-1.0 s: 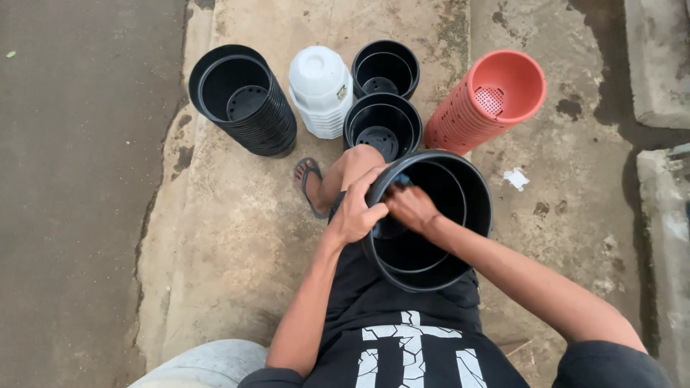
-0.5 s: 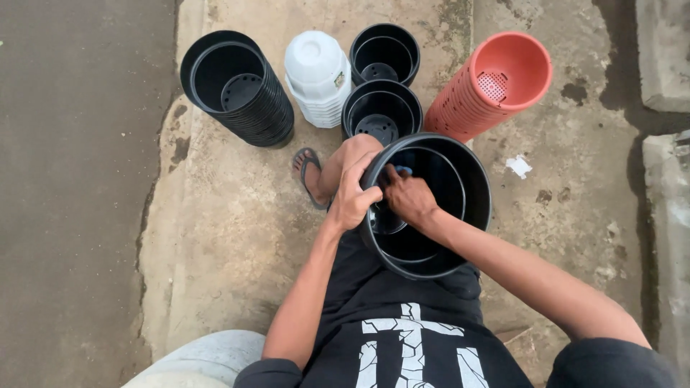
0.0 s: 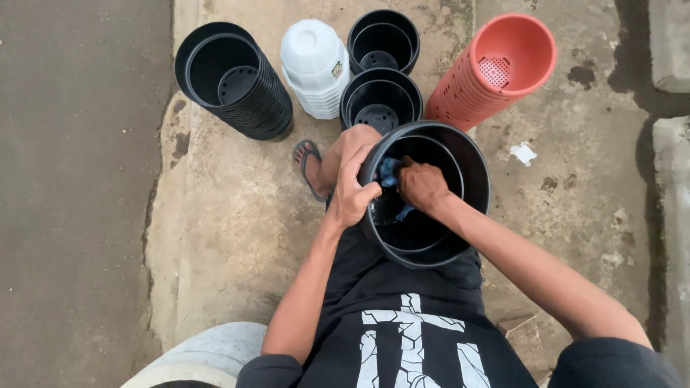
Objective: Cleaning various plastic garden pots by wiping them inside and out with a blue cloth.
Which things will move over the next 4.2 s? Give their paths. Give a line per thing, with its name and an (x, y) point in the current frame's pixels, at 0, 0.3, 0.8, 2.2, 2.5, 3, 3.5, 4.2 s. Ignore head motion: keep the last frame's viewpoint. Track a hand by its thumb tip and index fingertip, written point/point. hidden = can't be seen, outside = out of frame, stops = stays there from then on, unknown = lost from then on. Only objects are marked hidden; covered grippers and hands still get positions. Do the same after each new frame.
black plastic garden pot: (424, 194) (428, 195) (432, 207) (433, 207) (434, 209) (430, 203) stops
blue cloth: (391, 178) (388, 174) hidden (402, 179) (400, 217) hidden hidden (413, 203)
left hand: (385, 187)/(394, 151) (386, 190)/(395, 153) (384, 205)/(404, 155) (384, 212)/(398, 157) (382, 214)/(398, 160) (381, 212)/(391, 159) (395, 207)/(400, 154) (391, 223)/(393, 165)
right hand: (399, 180)/(401, 171) (394, 178)/(395, 180) (395, 203)/(399, 207) (385, 199)/(381, 197) (407, 199)/(408, 195) (354, 197)/(350, 193) (403, 181)/(399, 166) (411, 205)/(402, 197)

